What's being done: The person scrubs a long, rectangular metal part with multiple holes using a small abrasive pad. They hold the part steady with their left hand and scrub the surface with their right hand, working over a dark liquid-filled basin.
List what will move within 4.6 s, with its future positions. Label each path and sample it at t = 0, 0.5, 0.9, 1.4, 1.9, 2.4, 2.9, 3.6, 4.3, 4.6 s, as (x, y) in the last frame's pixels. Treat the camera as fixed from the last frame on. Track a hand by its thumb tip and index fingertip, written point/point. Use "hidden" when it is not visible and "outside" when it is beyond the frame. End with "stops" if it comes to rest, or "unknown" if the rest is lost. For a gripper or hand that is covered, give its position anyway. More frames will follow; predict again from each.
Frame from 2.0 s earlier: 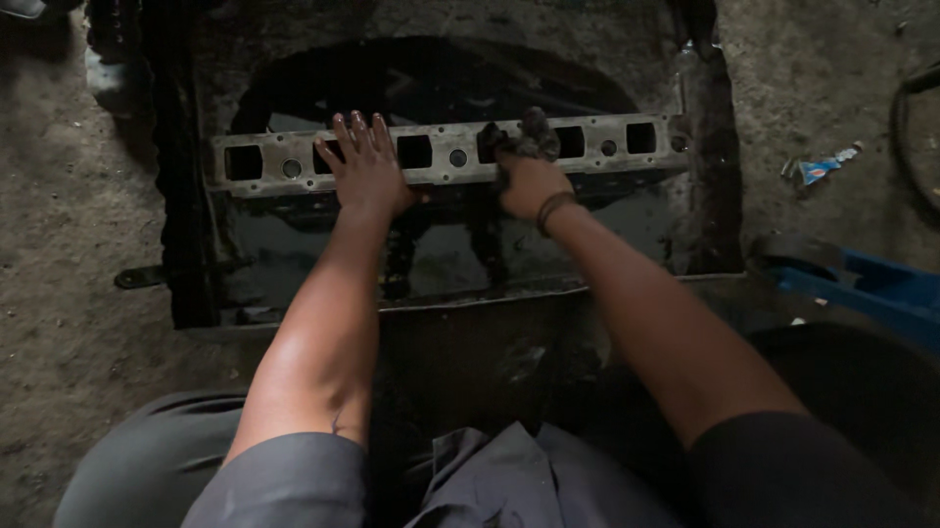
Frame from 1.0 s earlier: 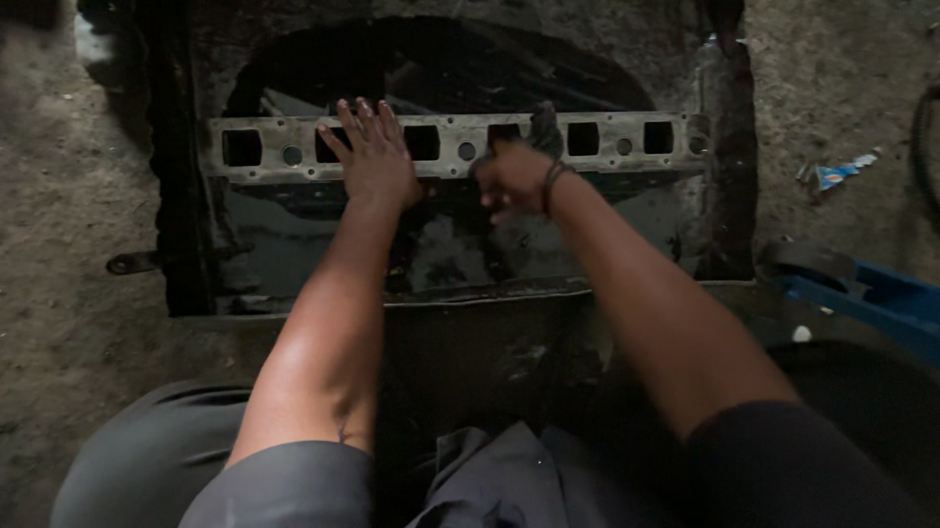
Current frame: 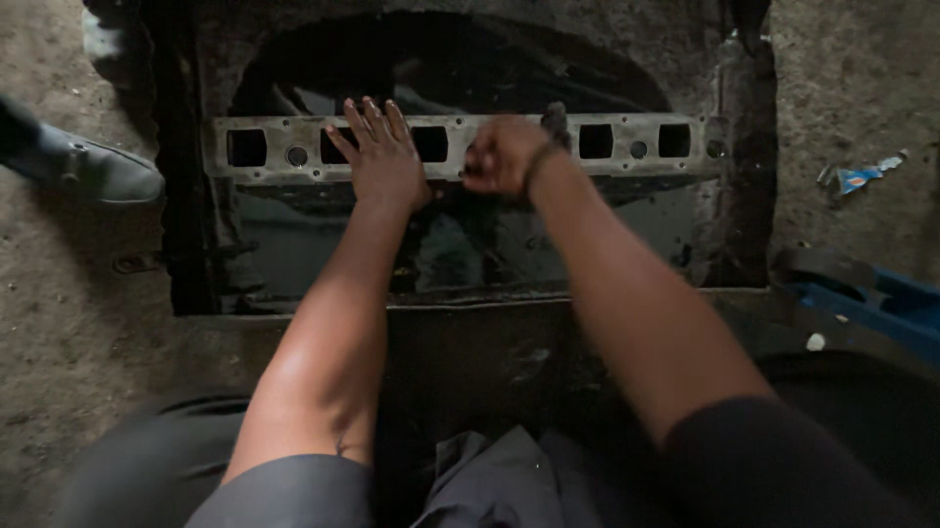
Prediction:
dark wet rag: (552, 125) (544, 131) (546, 116) (533, 145) (533, 156) (480, 235) (505, 230) (528, 145) (506, 135) (504, 134)
right hand: (478, 143)/(478, 142) (497, 188)/(498, 170) (468, 132)/(466, 134) (497, 209)/(509, 167) (511, 208)/(532, 200) (467, 258)/(480, 268) (490, 261)/(493, 249) (547, 112)/(560, 104) (519, 182)/(518, 157) (554, 185)/(510, 146)

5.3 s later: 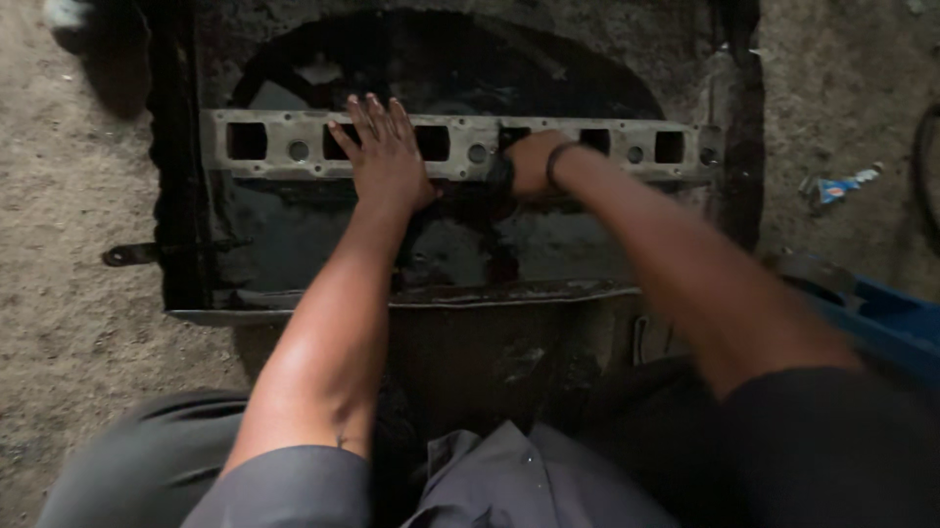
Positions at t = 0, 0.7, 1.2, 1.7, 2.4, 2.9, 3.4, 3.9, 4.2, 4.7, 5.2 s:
dark wet rag: (501, 170) (495, 149) (498, 163) (489, 159) (487, 210) (501, 244) (513, 239) (512, 230) (508, 242) (505, 242) (527, 119)
right hand: (505, 192)/(524, 179) (482, 130)/(486, 123) (489, 196)/(495, 155) (493, 179)/(504, 189) (485, 248)/(488, 233) (497, 267)/(498, 260) (518, 256)/(515, 241) (514, 245)/(517, 241) (500, 257)/(497, 247) (496, 256)/(504, 246) (549, 127)/(559, 106)

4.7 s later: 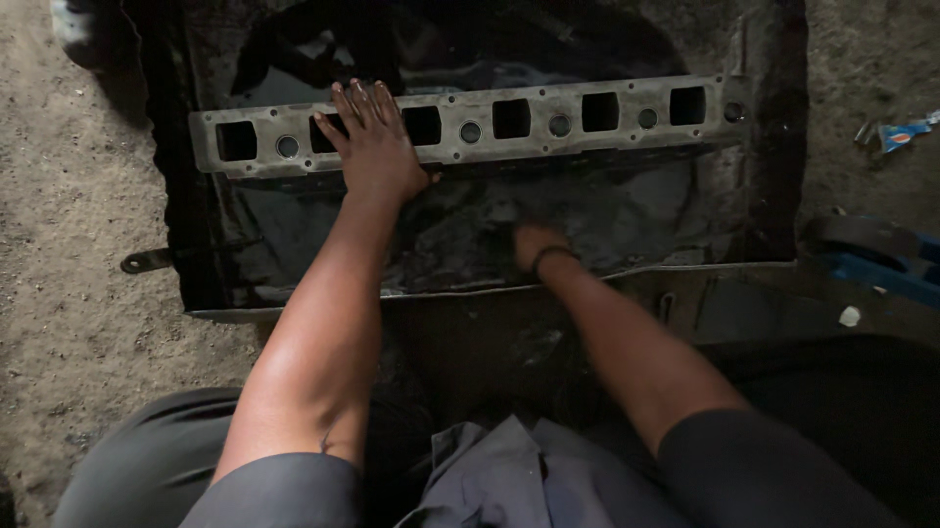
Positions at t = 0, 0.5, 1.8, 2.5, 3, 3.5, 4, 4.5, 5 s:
dark wet rag: (517, 227) (520, 98) (742, 108) (554, 212) (497, 255) hidden hidden hidden hidden
small abrasive pad: hidden hidden hidden hidden hidden (534, 167) (558, 130) (551, 144) (670, 132)
left hand: (436, 175)/(374, 81) (424, 171)/(375, 81) (433, 175)/(379, 82) (437, 174)/(378, 81) (429, 177)/(376, 84) (456, 168)/(412, 73) (541, 144)/(532, 133) (534, 131)/(529, 125) (512, 174)/(486, 88)
right hand: (508, 243)/(517, 232) (544, 104)/(554, 80) (753, 117)/(776, 106) (551, 217)/(563, 217) (514, 269)/(492, 253) (528, 182)/(533, 153) (561, 151)/(562, 128) (579, 156)/(578, 138) (646, 150)/(666, 119)

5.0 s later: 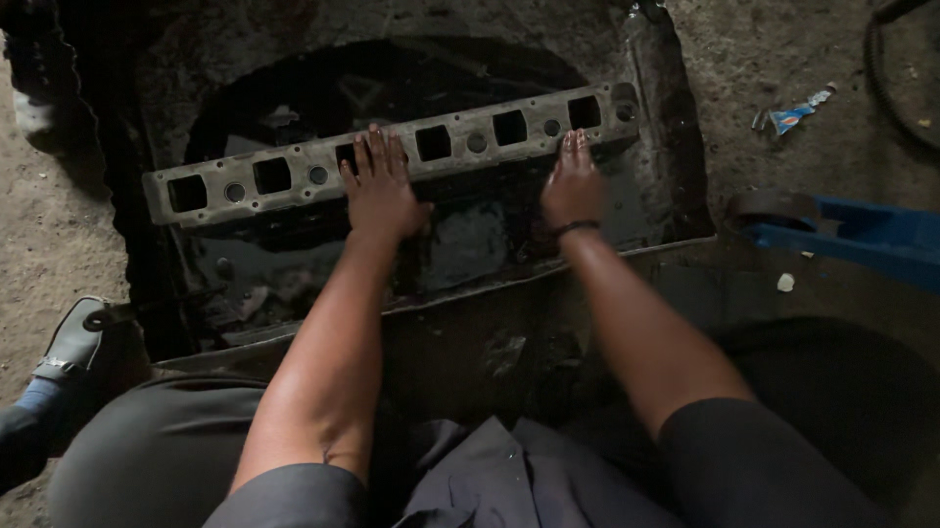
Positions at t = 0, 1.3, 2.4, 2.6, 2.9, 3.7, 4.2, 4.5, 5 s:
small abrasive pad: (574, 142) (618, 133) (632, 128) (615, 129) (604, 145) (609, 141) (611, 143) (626, 134) (618, 143)
right hand: (556, 162)/(568, 130) (599, 157)/(611, 117) (620, 154)/(629, 107) (609, 168)/(611, 124) (597, 183)/(605, 137) (600, 169)/(609, 128) (598, 184)/(607, 140) (619, 165)/(625, 119) (607, 180)/(615, 137)

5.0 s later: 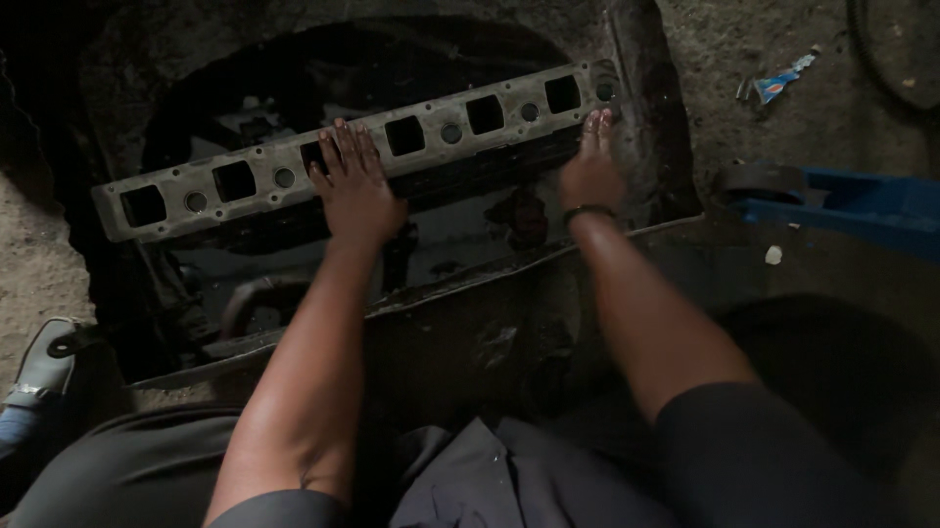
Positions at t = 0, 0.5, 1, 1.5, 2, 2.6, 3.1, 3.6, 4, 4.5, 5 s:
small abrasive pad: (598, 122) (602, 118) (611, 110) (607, 86) (594, 80) (574, 91) (594, 79) (605, 67) (574, 91) (614, 76) (608, 75)
right hand: (589, 162)/(595, 115) (594, 157)/(601, 108) (609, 121)/(622, 92) (589, 104)/(592, 75) (587, 94)/(585, 60) (560, 104)/(560, 78) (582, 94)/(581, 75) (586, 80)/(600, 43) (560, 110)/(569, 78) (600, 84)/(605, 57) (595, 95)/(599, 68)

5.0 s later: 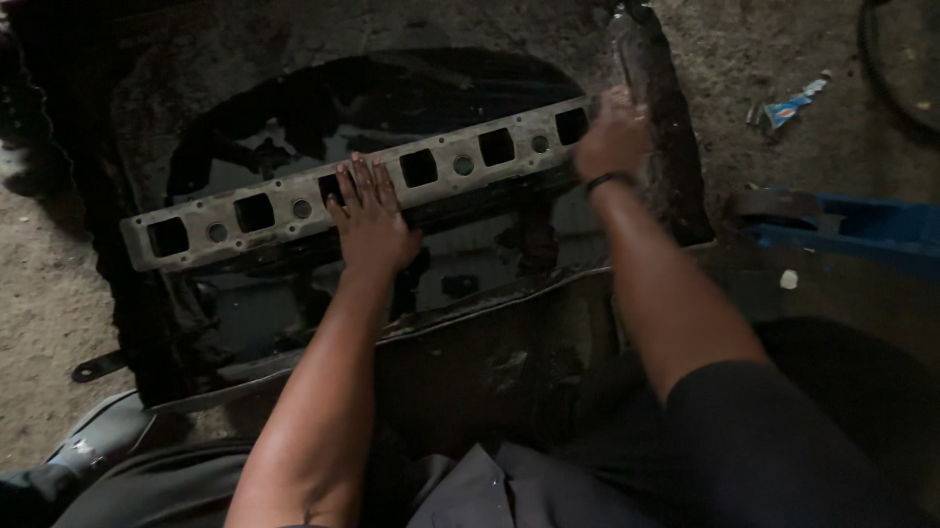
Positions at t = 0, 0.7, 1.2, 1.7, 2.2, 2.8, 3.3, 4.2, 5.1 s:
small abrasive pad: (615, 107) (602, 122) (606, 104) (616, 106) (600, 121) (604, 120) (616, 105) (605, 109) (623, 109)

